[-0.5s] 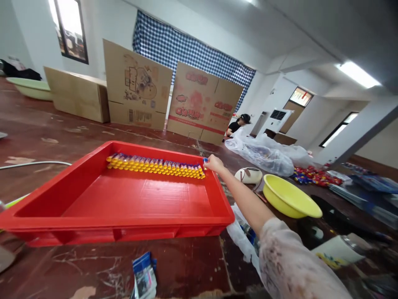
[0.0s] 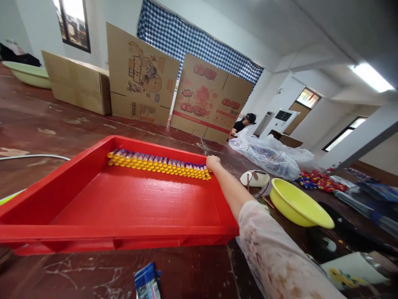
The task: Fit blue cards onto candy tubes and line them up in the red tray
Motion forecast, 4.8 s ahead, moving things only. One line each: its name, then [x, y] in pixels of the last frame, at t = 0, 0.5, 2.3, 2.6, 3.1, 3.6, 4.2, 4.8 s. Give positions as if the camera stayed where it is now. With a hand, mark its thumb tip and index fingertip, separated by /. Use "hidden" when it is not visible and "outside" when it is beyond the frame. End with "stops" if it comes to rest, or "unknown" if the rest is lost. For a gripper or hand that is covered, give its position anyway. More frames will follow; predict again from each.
blue and clear card sleeve: hidden hidden [163, 275] [155, 280] outside outside outside outside
right hand: [205, 163]/[208, 160] [189, 190]/[192, 196] [162, 284]/[161, 277] [152, 296]/[149, 289] outside outside outside outside

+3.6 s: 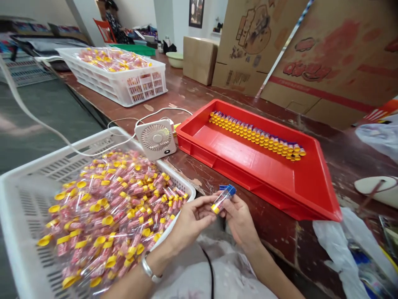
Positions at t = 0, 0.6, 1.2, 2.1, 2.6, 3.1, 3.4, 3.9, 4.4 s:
pink candy tube with yellow cap: [220, 202] [214, 200] [213, 201] [307, 141] [302, 143] [293, 146] stops
blue and clear card sleeve: [226, 194] [221, 194] [219, 195] [309, 137] [303, 139] [291, 143] stops
pink candy tube with yellow cap: hidden hidden hidden hidden hidden hidden hidden [149, 190] [176, 195]
left hand: [222, 215]/[222, 198] [214, 203]/[212, 199] [212, 202]/[209, 199] unknown
right hand: [222, 201]/[218, 195] [215, 199]/[212, 198] [215, 199]/[211, 197] [311, 134]/[316, 134] unknown

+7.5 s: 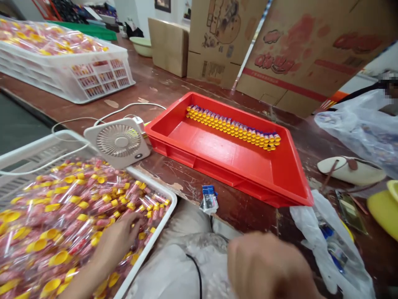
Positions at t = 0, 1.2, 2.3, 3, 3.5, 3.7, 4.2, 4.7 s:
pink candy tube with yellow cap: hidden [173, 211] [211, 214] [212, 217] [212, 213] [210, 213] [210, 211] [206, 207]
blue and clear card sleeve: hidden [209, 196] [235, 191] [227, 197] [218, 191] [216, 199] [219, 200] [213, 198]
left hand: [140, 220]/[143, 220] [180, 211]/[180, 205] [219, 220]/[215, 209] [219, 224]/[213, 212] [218, 223]/[207, 209] [215, 222]/[204, 207] [208, 220]/[207, 204] [203, 212]/[200, 205]
right hand: [236, 247]/[242, 263] [214, 192]/[219, 199] [233, 192]/[235, 204] [228, 194]/[221, 198] [217, 207]/[212, 200] [215, 215]/[209, 201] [222, 204]/[211, 199] [213, 205]/[204, 201]

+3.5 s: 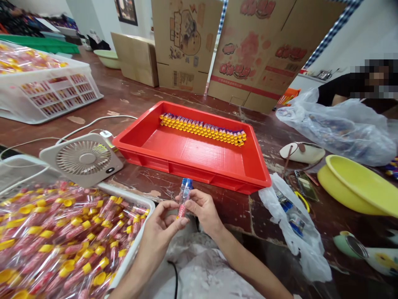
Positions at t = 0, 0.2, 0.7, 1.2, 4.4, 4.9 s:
pink candy tube with yellow cap: [182, 209] [179, 209] [179, 207] [176, 204] hidden hidden
blue and clear card sleeve: [186, 189] [183, 196] [186, 196] [182, 196] hidden hidden
left hand: [187, 217]/[178, 207] [185, 216]/[176, 205] [177, 216]/[177, 203] [173, 210]/[171, 204] unknown
right hand: [184, 203]/[182, 198] [182, 209]/[179, 199] [187, 199]/[180, 197] [179, 201]/[174, 200] unknown

